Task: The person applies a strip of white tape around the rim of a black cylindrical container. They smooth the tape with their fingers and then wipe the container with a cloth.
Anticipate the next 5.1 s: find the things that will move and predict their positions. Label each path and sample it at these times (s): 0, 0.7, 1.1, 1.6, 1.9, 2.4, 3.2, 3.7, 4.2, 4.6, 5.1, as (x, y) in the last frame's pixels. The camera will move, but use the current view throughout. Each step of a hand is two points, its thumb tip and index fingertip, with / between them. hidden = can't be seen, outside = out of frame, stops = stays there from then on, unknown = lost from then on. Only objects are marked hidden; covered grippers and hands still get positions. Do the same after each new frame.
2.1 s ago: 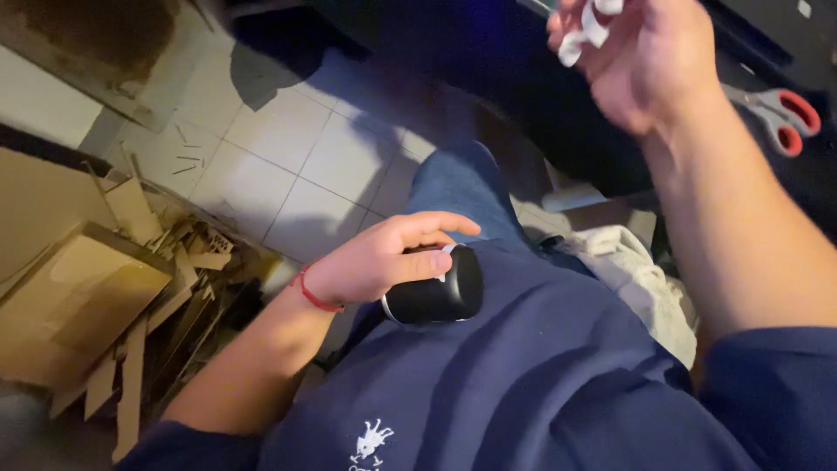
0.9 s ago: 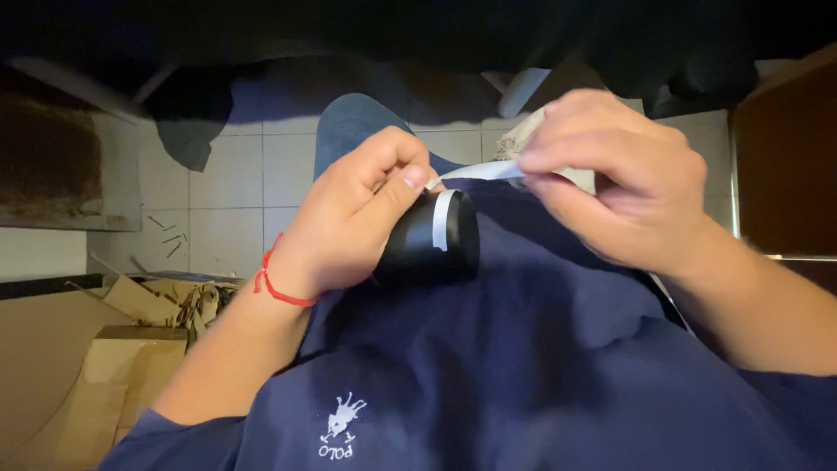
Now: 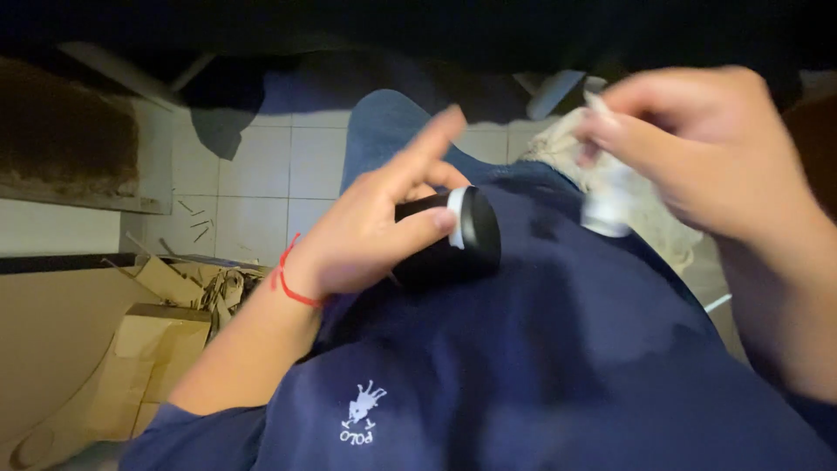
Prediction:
black cylindrical metal cup: (447, 239) (462, 216) (462, 214) (462, 215) (465, 218) (464, 220) (457, 230) (447, 232) (449, 234) (451, 242) (447, 248)
strip of white tape: (607, 190) (522, 253) (516, 249) (504, 248) (505, 251) (513, 201) (497, 215) (496, 215) (488, 226) (510, 250) (513, 280)
left hand: (447, 216)/(456, 129) (472, 225)/(462, 144) (481, 230)/(461, 129) (491, 235)/(459, 136) (478, 210)/(467, 145) (441, 181)/(479, 149) (421, 194)/(486, 152) (407, 199)/(478, 152) (424, 213)/(459, 186) (481, 259)/(497, 240) (481, 257)/(493, 260)
right hand: (587, 126)/(583, 149) (499, 205)/(520, 236) (503, 204)/(512, 241) (493, 206)/(527, 246) (489, 211)/(551, 248) (510, 198)/(520, 243) (529, 220)/(516, 254) (530, 211)/(532, 246) (539, 230)/(530, 228) (548, 234)/(536, 240) (518, 273)/(516, 266)

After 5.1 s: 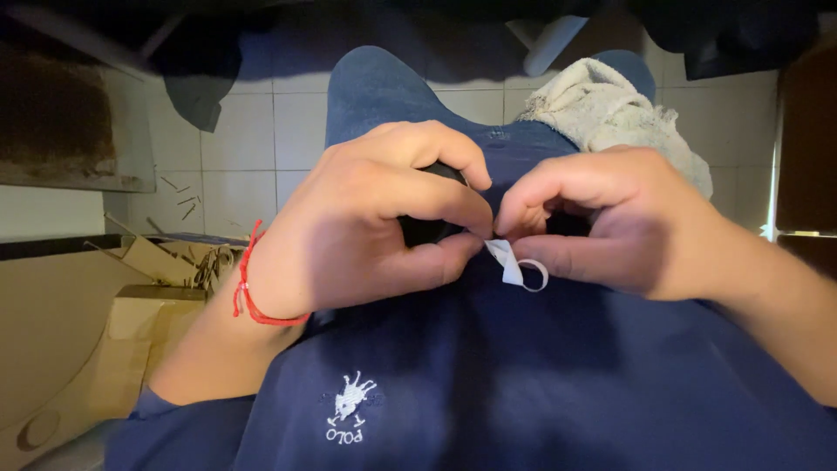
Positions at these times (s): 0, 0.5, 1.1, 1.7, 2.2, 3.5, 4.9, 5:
black cylindrical metal cup: (432, 228) (424, 214) (434, 224) (436, 222) (434, 223) (433, 199) (460, 192) (461, 192)
strip of white tape: (507, 260) (501, 242) (510, 187) (519, 188) (527, 189) (461, 121) (451, 118) (452, 119)
left hand: (471, 236)/(484, 239) (470, 229)/(474, 231) (460, 217)/(459, 225) (459, 214)/(461, 221) (462, 210)/(466, 219) (427, 145)/(444, 133) (429, 210)/(398, 79) (454, 224)/(388, 66)
right hand: (513, 251)/(511, 244) (518, 219)/(504, 227) (567, 127)/(586, 137) (532, 100)/(525, 180) (574, 186)/(577, 178) (467, 146)/(482, 153) (453, 126)/(450, 137) (451, 130)/(451, 139)

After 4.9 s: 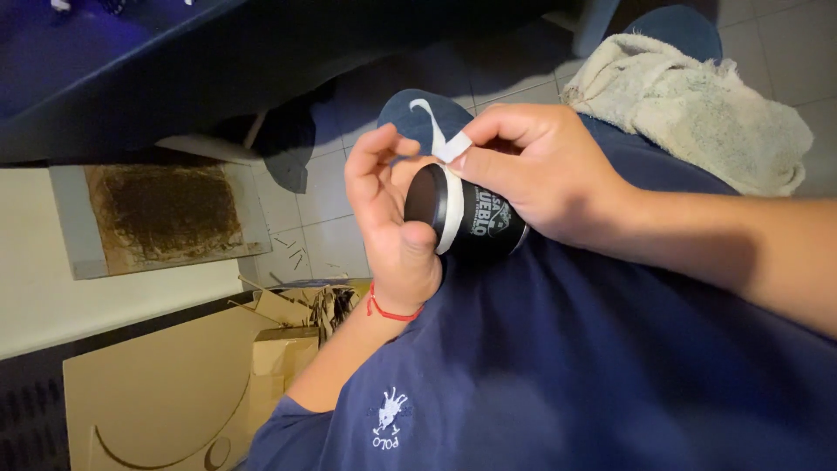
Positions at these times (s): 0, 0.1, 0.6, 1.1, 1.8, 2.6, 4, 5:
black cylindrical metal cup: (466, 213) (467, 213) (468, 220) (501, 197) (502, 231) (503, 231) (503, 235) (520, 259)
strip of white tape: (450, 149) (450, 150) (413, 187) (441, 205) (415, 227) (479, 235) (462, 221) (460, 305)
left hand: (422, 240)/(390, 135) (452, 247)/(381, 127) (468, 263)/(375, 187) (396, 227)/(341, 135) (349, 210)/(351, 244) (459, 212)/(458, 200) (453, 181)/(452, 216) (487, 293)/(455, 278)
right hand: (453, 156)/(454, 165) (452, 160)/(454, 168) (456, 148)/(446, 136) (504, 243)/(475, 164) (476, 277)/(443, 225) (495, 186)/(460, 204) (491, 189)/(466, 201) (549, 313)/(492, 197)

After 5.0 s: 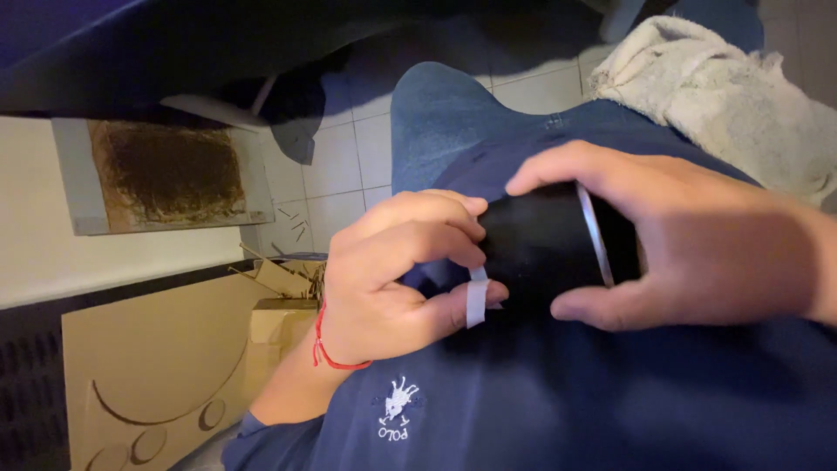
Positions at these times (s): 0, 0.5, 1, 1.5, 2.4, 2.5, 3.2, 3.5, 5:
black cylindrical metal cup: (539, 251) (548, 215) (546, 232) (548, 236) (554, 229) (546, 226) (502, 117) (491, 93) (540, 119)
strip of white tape: (476, 296) (462, 296) (469, 236) (480, 231) (499, 264) (500, 238) (442, 86) (440, 107) (541, 207)
frayed off-white cloth: (717, 105) (717, 105) (717, 105) (717, 105) (717, 105) (717, 105) (717, 105) (693, 83) (751, 178)
left hand: (505, 285)/(474, 267) (472, 282)/(472, 272) (470, 214)/(474, 227) (496, 228)/(483, 233) (524, 320)/(518, 240) (528, 287)/(507, 188) (442, 136)/(489, 114) (466, 158)/(463, 77) (570, 163)/(500, 63)
right hand: (565, 310)/(515, 184) (569, 277)/(537, 162) (573, 288)/(526, 182) (577, 291)/(530, 201) (577, 284)/(539, 194) (574, 269)/(542, 165) (645, 134)/(613, 53) (770, 110)/(768, 94) (725, 173)/(730, 134)

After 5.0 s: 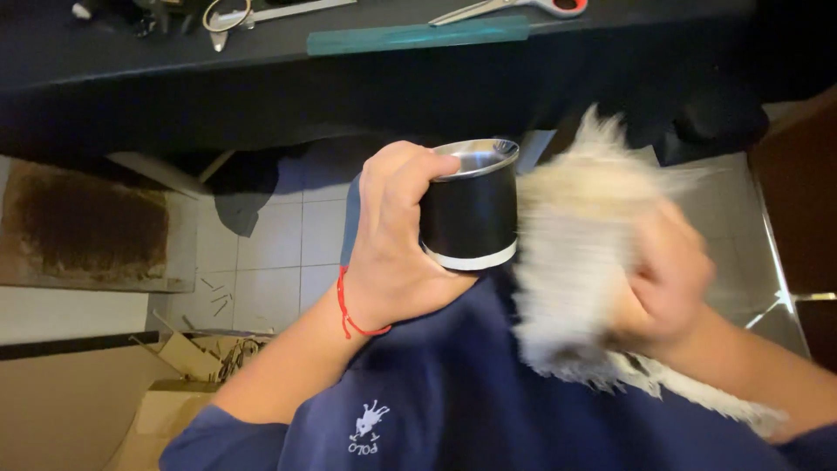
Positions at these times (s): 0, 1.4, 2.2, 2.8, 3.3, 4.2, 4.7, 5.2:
black cylindrical metal cup: (471, 204) (523, 234) (517, 217) (539, 233) (521, 233) (516, 215) (523, 208) (518, 220)
strip of white tape: (471, 260) (526, 285) (507, 281) (518, 283) (526, 284) (527, 267) (512, 256) (514, 266)
frayed off-white cloth: (591, 255) (618, 303) (628, 325) (612, 337) (618, 313) (607, 306) (603, 312) (590, 299)
left hand: (489, 237)/(450, 168) (550, 291)/(505, 184) (541, 253)/(517, 218) (524, 313)/(493, 155) (531, 281)/(494, 178) (537, 260)/(493, 168) (531, 261)/(485, 127) (522, 272)/(511, 177)
right hand: (585, 260)/(586, 236) (582, 175)/(576, 168) (543, 284)/(506, 173) (514, 307)/(556, 175) (566, 198)/(514, 188) (564, 217)/(523, 165) (531, 237)/(541, 163) (539, 227)/(555, 174)

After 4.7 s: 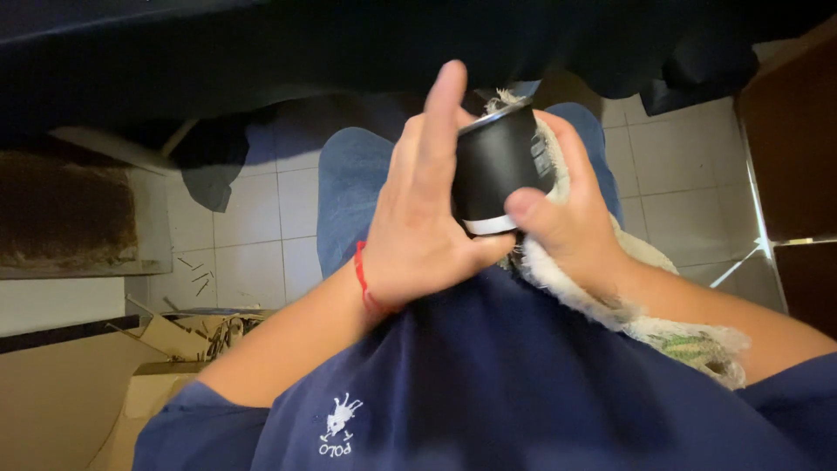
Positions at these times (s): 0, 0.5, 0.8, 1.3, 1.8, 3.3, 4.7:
black cylindrical metal cup: (500, 170) (494, 185) (499, 182) (487, 180) (465, 193) (487, 176) hidden
strip of white tape: (489, 225) (491, 236) (491, 240) (498, 224) (471, 234) (498, 220) hidden
frayed off-white cloth: (588, 290) (573, 282) (566, 285) (571, 286) (553, 287) (594, 282) (583, 235)
left hand: (510, 229)/(450, 75) (501, 241)/(485, 134) (519, 234)/(477, 108) (529, 242)/(457, 92) (497, 222)/(444, 103) (509, 228)/(453, 116) (531, 213)/(524, 199)
right hand: (508, 204)/(519, 117) (517, 192)/(535, 128) (503, 202)/(535, 129) (538, 143)/(534, 127) (479, 202)/(468, 160) (525, 164)/(476, 176) unknown

